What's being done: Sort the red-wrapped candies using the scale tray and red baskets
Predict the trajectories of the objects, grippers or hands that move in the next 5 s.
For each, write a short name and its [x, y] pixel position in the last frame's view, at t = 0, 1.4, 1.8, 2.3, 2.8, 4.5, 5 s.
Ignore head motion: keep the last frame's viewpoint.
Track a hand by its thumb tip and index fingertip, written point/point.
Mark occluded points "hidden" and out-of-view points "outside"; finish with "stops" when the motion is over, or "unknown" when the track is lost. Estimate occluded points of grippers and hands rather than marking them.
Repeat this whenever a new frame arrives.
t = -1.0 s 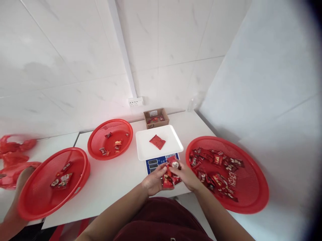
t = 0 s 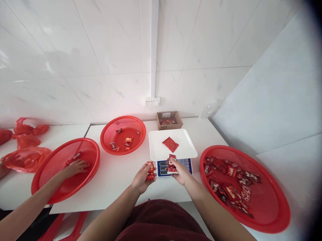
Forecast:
red plastic basket: [123, 135] [123, 135] [123, 135] [123, 135] [123, 135] [122, 163] [70, 183]
red plastic basket: [66, 170] [66, 170] [66, 170] [66, 170] [66, 170] [62, 171] [110, 136]
small bunch of red-wrapped candies: [150, 171] [151, 183] [157, 182] [163, 170] [163, 152] [167, 150] [167, 150]
bunch of red-and-white candy packets: [172, 165] [164, 151] stops
small red-wrapped candies: hidden hidden [162, 169] [181, 172] [192, 185] [193, 189] [186, 186]
left hand: [152, 162]/[153, 163] [156, 173]/[156, 172] [161, 166]/[162, 168] [170, 161]/[165, 155] [162, 157]/[161, 145] [98, 159]/[93, 154] [97, 160]/[106, 152]
right hand: [169, 156]/[169, 159] [160, 166]/[157, 162] [160, 172]/[158, 163] [180, 167]/[182, 166] [190, 181]/[192, 179] [190, 179]/[190, 180] [181, 176]/[184, 179]

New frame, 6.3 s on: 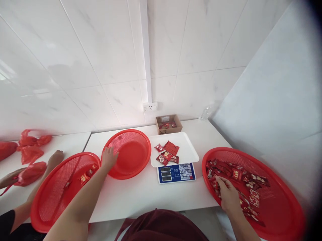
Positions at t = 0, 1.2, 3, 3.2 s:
red plastic basket: [127, 154] [124, 147] stops
bunch of red-and-white candy packets: [165, 155] [166, 156] [136, 147] [134, 144]
left hand: [117, 153]/[114, 146] [159, 153]/[164, 150] [137, 144]/[138, 144] [132, 149]/[127, 147]
right hand: [214, 177]/[216, 177] [214, 180]/[213, 180] [213, 180]/[213, 181] [204, 173]/[205, 173]

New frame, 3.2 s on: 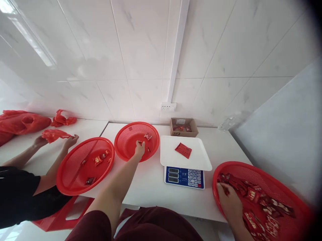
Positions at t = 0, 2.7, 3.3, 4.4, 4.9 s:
red packet with yellow lettering: hidden hidden [182, 163] [177, 148] [177, 148]
handful of dark red candies: hidden [269, 216] [184, 179] [194, 162] [178, 174]
left hand: [145, 142]/[140, 140] [163, 162]/[162, 156] [182, 164]/[182, 164] [168, 154]/[166, 151] [174, 171]/[174, 175]
right hand: [217, 183]/[217, 183] [261, 204]/[267, 202] [182, 175]/[180, 168] [193, 154]/[197, 155] [172, 177]/[172, 170]

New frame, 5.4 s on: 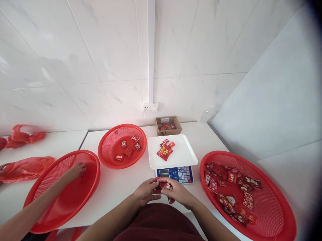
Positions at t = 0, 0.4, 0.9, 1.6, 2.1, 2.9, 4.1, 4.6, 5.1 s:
red plastic basket: [62, 191] [62, 191] [62, 191] [62, 191] [62, 191] [62, 191] [62, 191] [59, 182] [90, 144]
red plastic basket: [122, 146] [122, 146] [122, 146] [122, 146] [122, 146] [122, 146] [122, 146] [121, 159] [58, 201]
handful of dark red candies: [166, 185] [174, 175] [183, 160] [170, 197] [167, 197] [181, 171] hidden hidden hidden
dark red candy packet: hidden [154, 182] [151, 184] [156, 192] [160, 190] [175, 155] stops
left hand: [161, 181]/[161, 182] [154, 177]/[156, 177] [152, 179]/[153, 180] [161, 189]/[160, 190] [170, 198]/[167, 191] [160, 189]/[158, 187] [109, 161]/[92, 159] [97, 163]/[93, 160] [83, 169]/[94, 159]
right hand: [160, 191]/[157, 181] [175, 172]/[174, 164] [180, 156]/[183, 150] [165, 186]/[161, 182] [164, 187]/[157, 188] [177, 163]/[177, 161] [197, 180]/[204, 173] stops

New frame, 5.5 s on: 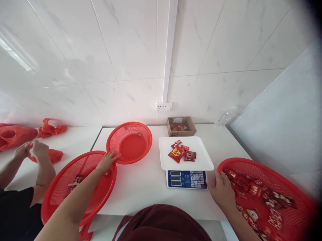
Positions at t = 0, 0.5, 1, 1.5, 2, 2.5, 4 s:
red plastic basket: [129, 143] [135, 147] stops
small orange-red candy: [185, 148] [185, 148] [185, 148] [185, 148] [185, 148] [185, 148] [149, 147]
red packet with yellow lettering: [177, 153] [174, 154] [160, 142] [141, 151] stops
dark red candy packet: [190, 157] [190, 157] [190, 157] [186, 156] [186, 155] [163, 149] hidden
left hand: [110, 164]/[120, 155] [136, 163]/[141, 158] [148, 169]/[149, 160] [142, 175]/[146, 170] [142, 176]/[146, 171] [142, 176]/[146, 171] [140, 172]/[144, 168]
right hand: [208, 178]/[215, 170] [175, 159]/[174, 149] [161, 147]/[164, 137] [186, 158]/[188, 150] [190, 159]/[188, 156] [162, 151]/[161, 146] [153, 138]/[150, 139]

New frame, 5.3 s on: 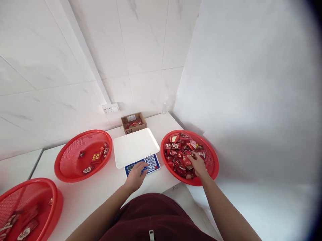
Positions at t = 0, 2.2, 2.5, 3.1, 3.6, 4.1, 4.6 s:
handful of red candy packets: [189, 159] [129, 153] [128, 153] [130, 152] stops
red and cream packet: [175, 139] [175, 139] [175, 139] [174, 139] [143, 139] stops
left hand: [146, 169]/[149, 165] [129, 158]/[127, 150] [127, 161]/[126, 153] [129, 173]/[130, 170] [128, 171]/[129, 167] [132, 159]/[130, 150] [131, 152]/[129, 154]
right hand: [187, 154]/[189, 151] [141, 153]/[145, 150] [166, 156]/[168, 152] [176, 141]/[177, 139] [153, 147]/[153, 143] [175, 160]/[174, 155] [183, 167]/[182, 161]

